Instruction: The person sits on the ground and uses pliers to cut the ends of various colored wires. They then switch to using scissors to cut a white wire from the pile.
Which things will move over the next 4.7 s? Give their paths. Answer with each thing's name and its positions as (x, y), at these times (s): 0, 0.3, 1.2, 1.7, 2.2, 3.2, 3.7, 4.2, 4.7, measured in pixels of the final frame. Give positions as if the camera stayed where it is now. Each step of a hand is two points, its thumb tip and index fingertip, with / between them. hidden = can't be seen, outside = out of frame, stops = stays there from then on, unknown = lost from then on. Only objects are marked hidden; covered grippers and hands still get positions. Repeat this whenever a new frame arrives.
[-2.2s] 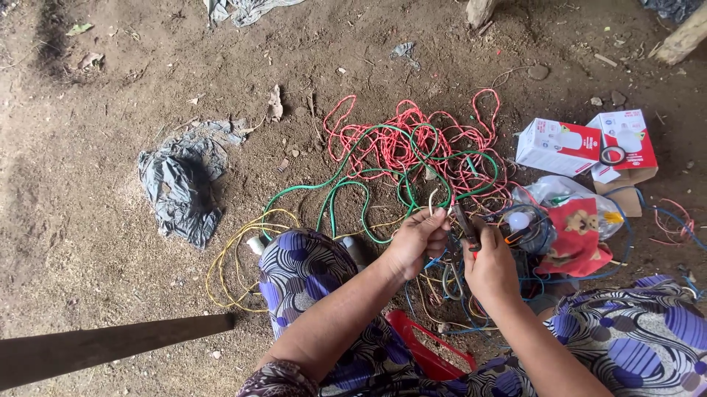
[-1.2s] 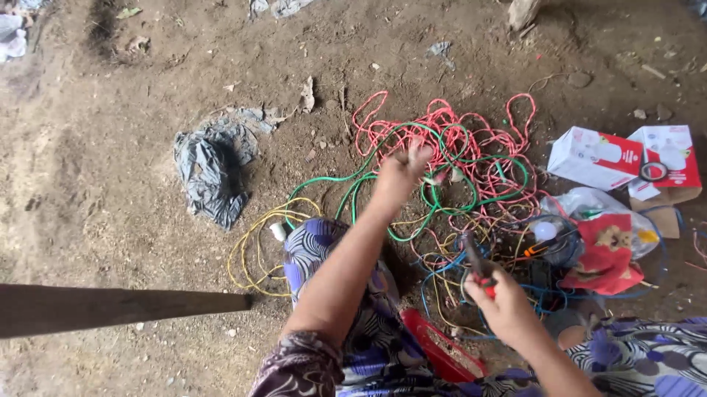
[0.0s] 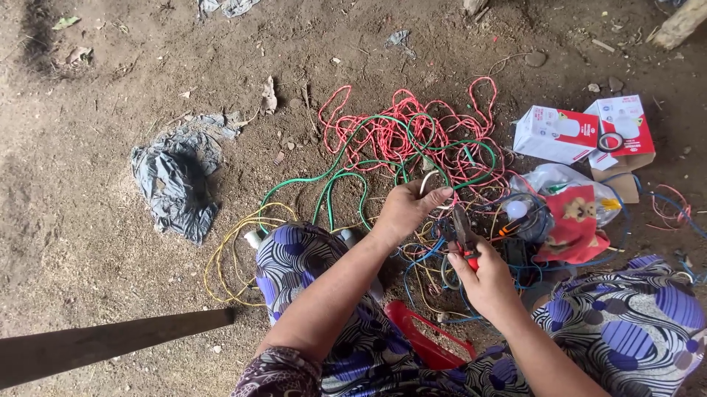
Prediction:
red-handled pliers: (465, 243) (465, 244) (465, 255) (465, 259) (468, 257) (475, 242) (473, 242) (468, 238) (472, 245)
green cable with white wire ends: (428, 183) (430, 186) (439, 193) (434, 197) (438, 195) (448, 199) (446, 202) (446, 199) (442, 188)
left hand: (455, 193)/(437, 209) (458, 199)/(437, 212) (456, 215)/(458, 198) (449, 220)/(461, 208) (451, 218)/(460, 208) (461, 216)/(453, 222) (457, 220)/(451, 224) (456, 215)/(452, 216) (452, 200)/(450, 212)
right hand: (449, 255)/(456, 247) (451, 256)/(459, 245) (454, 260)/(439, 246) (455, 267)/(439, 245) (456, 268)/(448, 249) (458, 254)/(465, 245) (455, 246)/(465, 233) (451, 246)/(458, 234) (455, 256)/(461, 243)

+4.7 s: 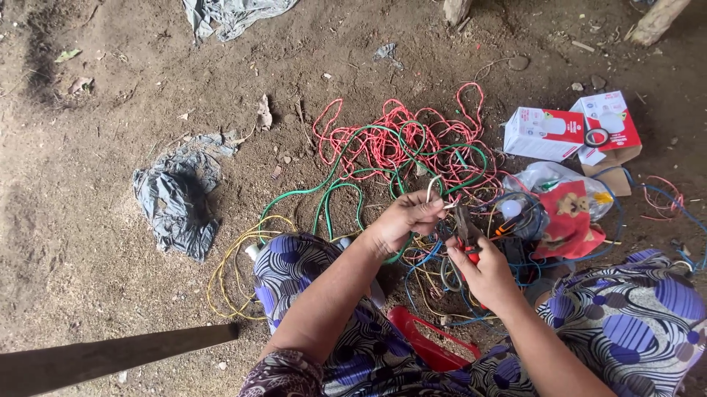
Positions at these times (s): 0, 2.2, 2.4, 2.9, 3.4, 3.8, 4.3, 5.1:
red-handled pliers: (466, 243) (429, 308) (515, 263) (505, 302) (516, 277) (525, 258) (536, 234) (536, 234)
green cable with white wire ends: (432, 189) (353, 134) (386, 137) (336, 173) (345, 199) (349, 208) (356, 205) (373, 216)
red patterned cloth: (568, 221) (568, 221) (568, 221) (568, 221) (568, 221) (566, 216) (568, 208) (618, 170)
left hand: (443, 199)/(441, 211) (355, 149)/(358, 159) (401, 142)/(390, 149) (358, 185)/(358, 187) (363, 207)/(360, 203) (372, 206)/(361, 212) (365, 210)/(360, 213) (384, 226)/(378, 214)
right hand: (450, 255)/(455, 242) (422, 303)/(422, 308) (495, 249)/(499, 248) (485, 265)/(489, 264) (519, 230)/(519, 228) (528, 231)/(526, 220) (558, 203)/(566, 208) (663, 168)/(661, 166)

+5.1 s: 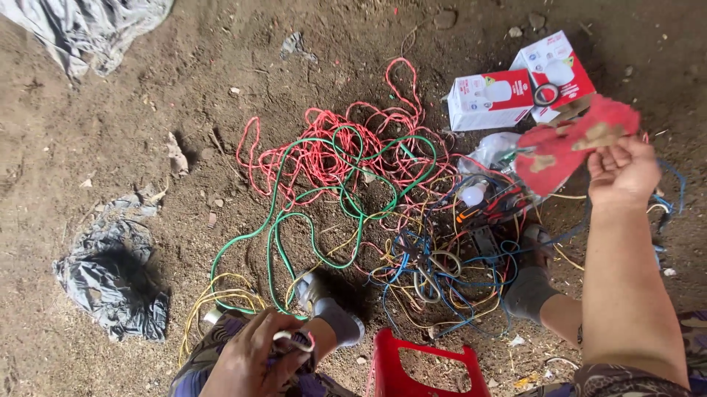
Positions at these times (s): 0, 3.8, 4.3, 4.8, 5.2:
green cable with white wire ends: (289, 336) hidden hidden (340, 170) (367, 286)
red patterned cloth: (574, 143) (473, 104) stops
red and white light bulb box with open flap: (555, 73) (544, 78) (535, 101) (543, 103) (543, 103)
right hand: (625, 144)/(622, 142) (549, 106)/(566, 46) (546, 125)/(556, 70) (566, 194)/(574, 193) (570, 254)/(554, 210)

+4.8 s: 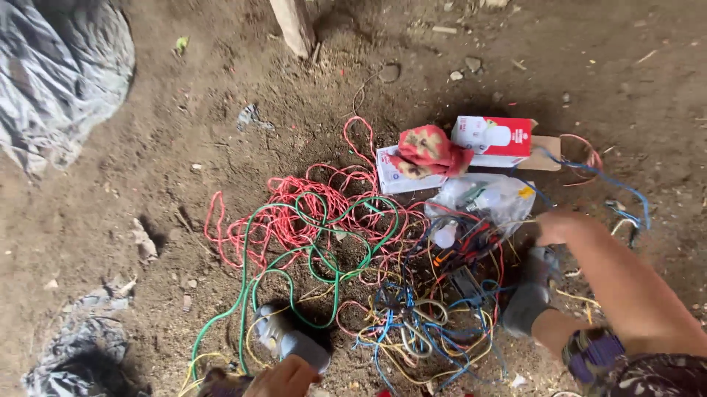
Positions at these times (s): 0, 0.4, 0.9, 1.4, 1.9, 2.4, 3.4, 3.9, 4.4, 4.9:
green cable with white wire ends: (304, 254) outside outside outside outside outside outside outside outside outside
left hand: (334, 393)/(318, 385) outside outside outside outside outside outside outside outside outside
right hand: (538, 243)/(546, 241) (550, 331)/(527, 282) outside outside outside outside (421, 383)/(414, 356) (399, 371)/(405, 352) (385, 351)/(392, 308) (388, 334)/(396, 299)

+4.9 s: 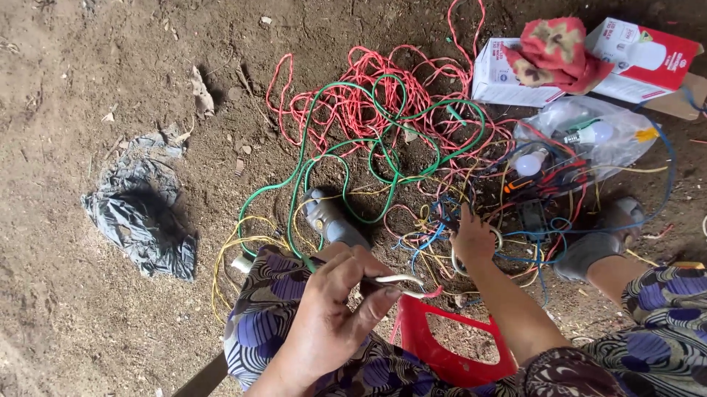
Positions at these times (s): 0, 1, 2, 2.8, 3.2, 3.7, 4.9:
large gray-handled scissors: (473, 237) (474, 250) (519, 382) (537, 326) (529, 305) (529, 351) (526, 337)
green cable with white wire ends: (393, 280) (401, 230) (434, 265) (492, 247) (481, 250) (466, 253) (459, 265)
left hand: (397, 292)/(391, 283) (407, 255)/(408, 256) (465, 281)/(460, 289) (511, 260)/(486, 281) (502, 263)/(474, 283) (491, 264)/(466, 277) (497, 273)/(456, 287)
right hand: (450, 234)/(467, 203) (463, 257)/(481, 229) (472, 350)/(473, 311) (497, 305)/(508, 273) (496, 283)/(498, 264) (507, 370)/(483, 263) (497, 326)/(494, 280)

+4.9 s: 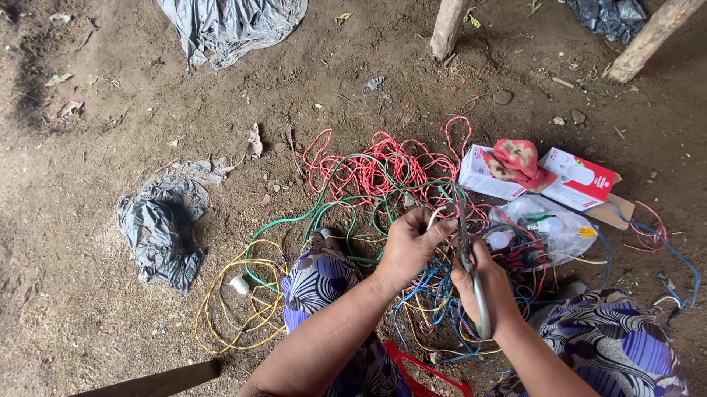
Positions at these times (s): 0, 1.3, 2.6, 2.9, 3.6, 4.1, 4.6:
large gray-handled scissors: (468, 260) (467, 260) (463, 260) (463, 260) (500, 254) (509, 259) (488, 255)
green cable with white wire ends: (433, 218) (431, 213) (429, 220) (433, 222) (418, 215) (445, 240) (448, 244)
left hand: (454, 223)/(430, 235) (448, 219)/(436, 226) (448, 230)/(443, 234) (451, 235)/(446, 241) (434, 229)/(437, 235) (459, 256)/(454, 269) (459, 277)/(460, 269)
right hand: (453, 266)/(456, 258) (449, 263)/(459, 235) (451, 263)/(446, 255) (460, 268)/(442, 256) (467, 266)/(478, 242) (473, 263)/(492, 232) (471, 280)/(466, 254)

